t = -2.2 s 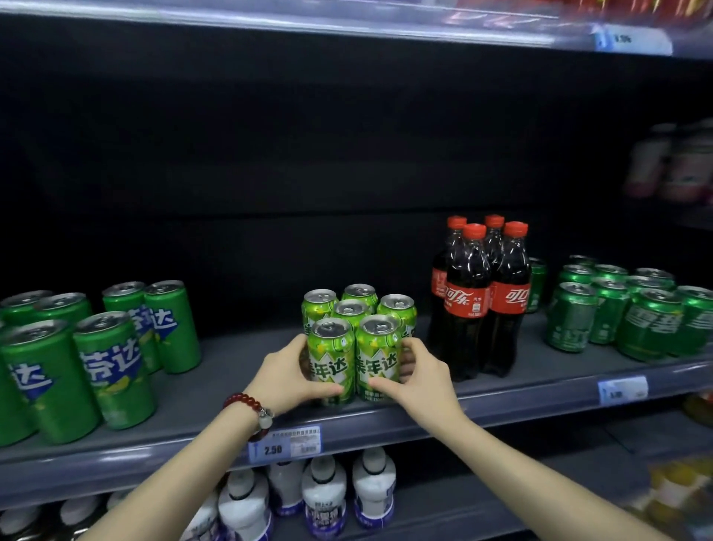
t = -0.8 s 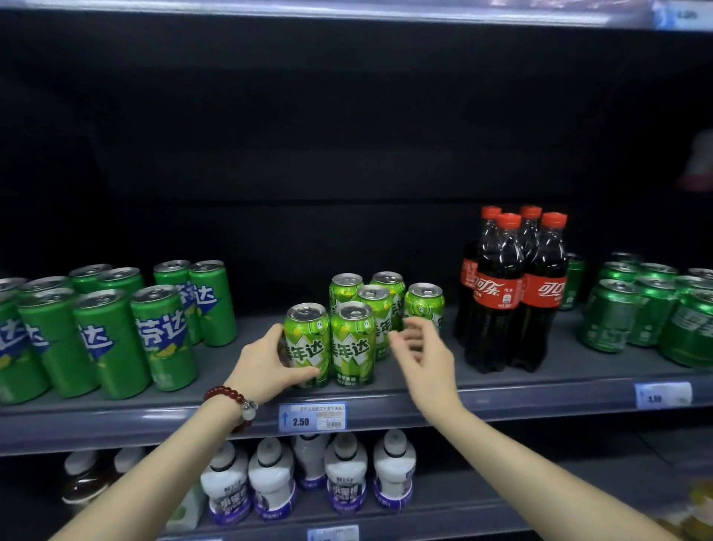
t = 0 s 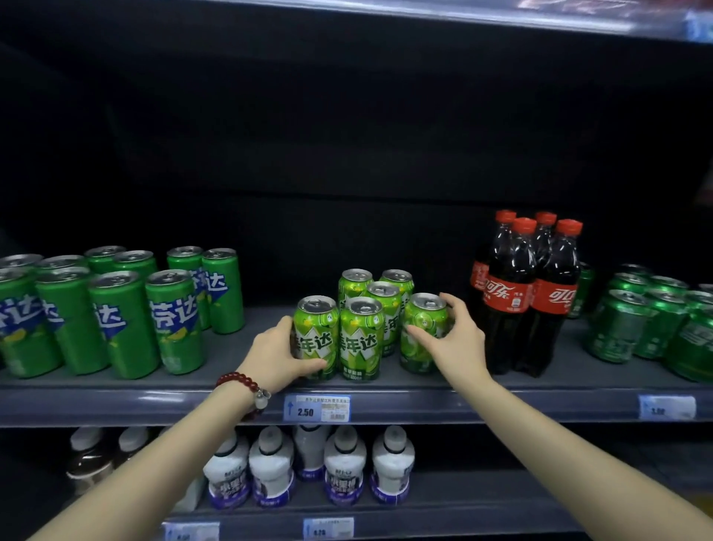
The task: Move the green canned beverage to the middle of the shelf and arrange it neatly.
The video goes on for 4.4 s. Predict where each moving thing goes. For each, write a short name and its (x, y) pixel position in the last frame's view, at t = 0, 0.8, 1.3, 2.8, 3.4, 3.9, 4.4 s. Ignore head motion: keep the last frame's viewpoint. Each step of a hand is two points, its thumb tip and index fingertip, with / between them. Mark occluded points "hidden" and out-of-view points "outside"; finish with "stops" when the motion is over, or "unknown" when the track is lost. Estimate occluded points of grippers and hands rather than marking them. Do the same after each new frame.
lime green Mirinda can: (423, 332) (407, 340) stops
lime green Mirinda can: (355, 294) (355, 294) (355, 294) (356, 297) (331, 305) (322, 306) (322, 306)
lime green Mirinda can: (397, 293) (397, 293) (397, 293) (395, 293) (418, 305) (400, 305) (403, 307)
left hand: (326, 361)/(306, 330) (327, 362)/(306, 332) (330, 362)/(308, 334) (367, 291)/(356, 269) (343, 298)/(332, 282) (333, 293)/(320, 283) (332, 291)/(319, 286)
right hand: (406, 327)/(436, 293) (386, 349)/(420, 308) (392, 361)/(420, 318) (386, 288)/(389, 267) (410, 294)/(412, 276) (393, 294)/(393, 280) (404, 287)/(400, 285)

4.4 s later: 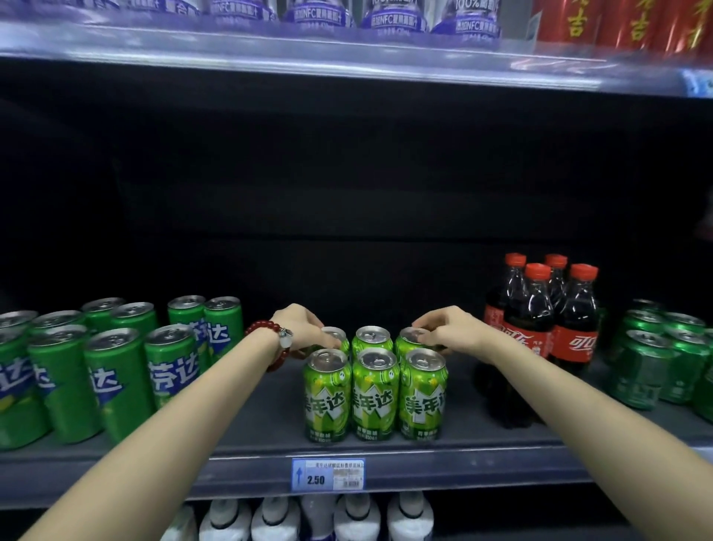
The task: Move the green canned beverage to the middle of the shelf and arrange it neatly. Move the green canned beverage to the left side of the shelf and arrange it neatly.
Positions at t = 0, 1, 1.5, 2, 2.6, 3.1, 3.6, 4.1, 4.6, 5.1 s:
tall green Fanta can: (175, 376) (175, 376) (175, 376) (175, 376) (172, 388) (180, 386) (172, 388) (151, 392) stops
left hand: (341, 341)/(327, 334) (315, 371)/(316, 365) (162, 417)/(170, 408) (126, 421)/(107, 413) (144, 418)/(109, 410) (147, 417)/(120, 392) (99, 423)/(88, 414) outside (11, 431)/outside (20, 433)/outside
right hand: (416, 335)/(411, 332) (351, 356)/(346, 353) (223, 381)/(220, 375) (167, 418)/(218, 377) (149, 430)/(182, 391) (150, 426)/(192, 389) (149, 415)/(197, 377) (31, 448)/(52, 422) (23, 413)/(87, 394) (38, 424)/(97, 390)

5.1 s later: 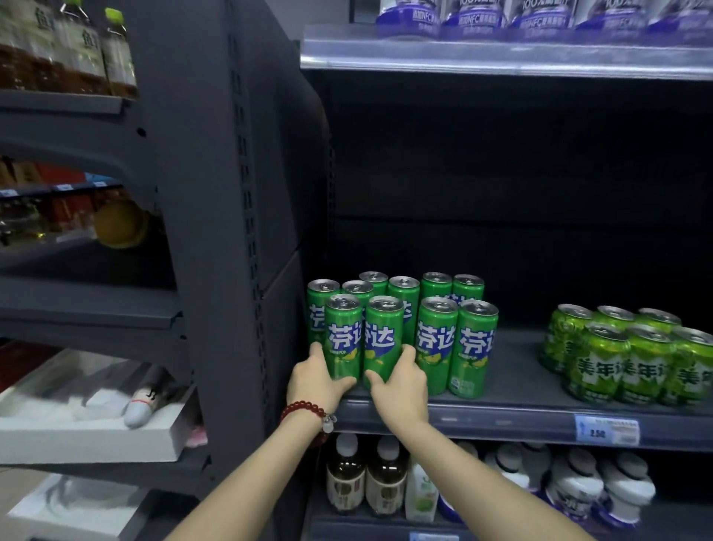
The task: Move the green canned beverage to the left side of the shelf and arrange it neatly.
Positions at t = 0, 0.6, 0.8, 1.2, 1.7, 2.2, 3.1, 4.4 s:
tall green Fanta can: (382, 340) (390, 343) (390, 343) (392, 343) (393, 344) (395, 346) (400, 347) (401, 348)
tall green Fanta can: (343, 339) (352, 343) (354, 342) (355, 342) (356, 342) (355, 344) (361, 343) (363, 347)
left hand: (356, 376)/(328, 359) (365, 381)/(341, 359) (365, 380)/(342, 358) (366, 380)/(342, 357) (366, 380)/(344, 355) (367, 379)/(343, 352) (372, 380)/(350, 354) (365, 289)/(363, 288)
right hand: (371, 370)/(400, 347) (375, 367)/(409, 353) (373, 368)/(410, 345) (378, 359)/(413, 345) (372, 365)/(413, 353) (382, 360)/(418, 357) (400, 311)/(399, 299) (451, 300)/(452, 304)

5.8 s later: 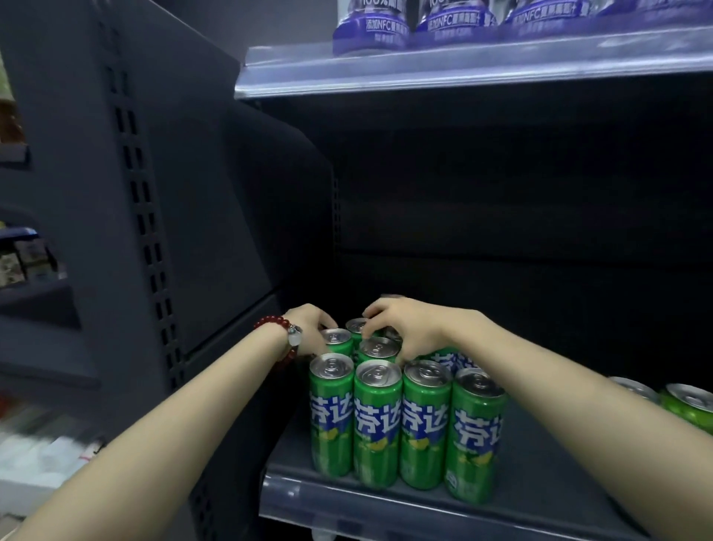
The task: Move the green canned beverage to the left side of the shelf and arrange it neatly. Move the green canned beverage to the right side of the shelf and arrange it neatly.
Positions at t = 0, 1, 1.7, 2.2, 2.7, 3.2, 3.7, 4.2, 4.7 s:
tall green Fanta can: (476, 369) (476, 369) (476, 369) (476, 368) (471, 388) (463, 388) stops
tall green Fanta can: hidden hidden (437, 360) (440, 362) (432, 382) (423, 383) stops
left hand: (341, 359)/(339, 332) (363, 341)/(340, 337) (445, 331)/(434, 311) (462, 346)/(435, 320) (456, 359)/(432, 347) (420, 297)/(418, 314) (363, 298)/(365, 313) (452, 355)/(449, 356) outside
right hand: (389, 365)/(359, 337) (374, 347)/(384, 340) (471, 351)/(488, 318) (467, 344)/(479, 331) (466, 358)/(468, 348) (469, 351)/(459, 346) (457, 326)/(453, 331) (504, 366)/(499, 369) outside

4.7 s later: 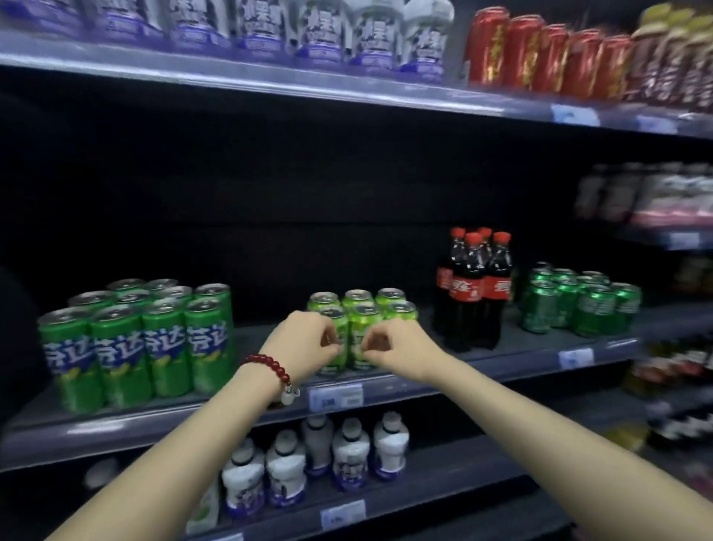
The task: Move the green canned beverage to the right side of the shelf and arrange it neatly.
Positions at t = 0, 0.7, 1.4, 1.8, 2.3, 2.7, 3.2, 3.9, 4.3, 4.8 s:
green Sprite can: (540, 306) (540, 306) (540, 306) (540, 306) (540, 306) (540, 306) (540, 306) (538, 304) (551, 311) (559, 313)
left hand: (338, 343)/(335, 345) (508, 374)/(506, 377) (592, 339)/(593, 344) (595, 318)/(579, 311) (606, 322)/(586, 309) (608, 322)/(577, 305) (610, 323)/(579, 305) (563, 309)/(527, 290) (567, 322)/(549, 290) (580, 327)/(552, 291)
right hand: (366, 353)/(364, 354) (547, 381)/(547, 381) (624, 343)/(623, 345) (637, 321)/(642, 313) (622, 316)/(619, 304) (616, 325)/(623, 305) (617, 325)/(626, 305) (625, 322)/(632, 304) stops

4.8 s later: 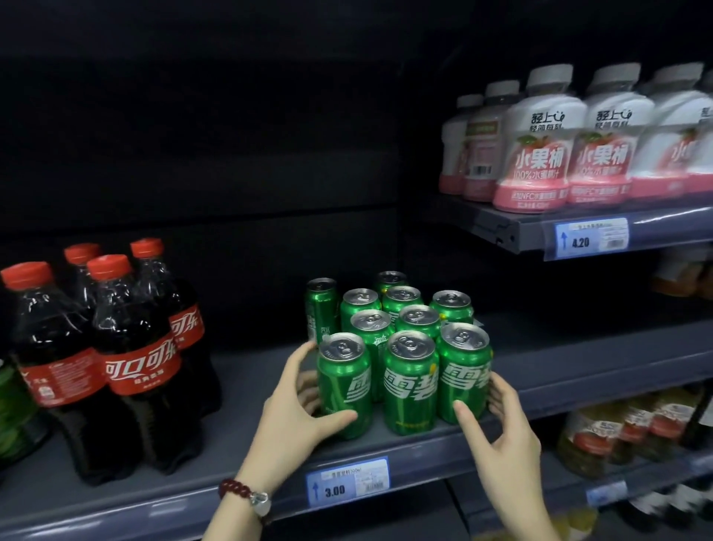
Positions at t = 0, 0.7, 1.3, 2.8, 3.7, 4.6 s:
green Sprite can: (451, 320) (451, 320) (451, 320) (455, 326) (437, 333) (435, 336)
green Sprite can: (371, 351) (371, 351) (371, 351) (370, 348) (341, 350) (343, 351)
left hand: (359, 423)/(329, 345) (378, 421)/(345, 350) (384, 372)/(351, 325) (378, 325)/(379, 318) (345, 323)/(348, 323) (338, 314)/(342, 321)
right hand: (456, 410)/(478, 370) (451, 407)/(476, 373) (457, 346)/(464, 310) (454, 319)/(443, 294) (445, 330)/(422, 303) (415, 305)/(413, 293)

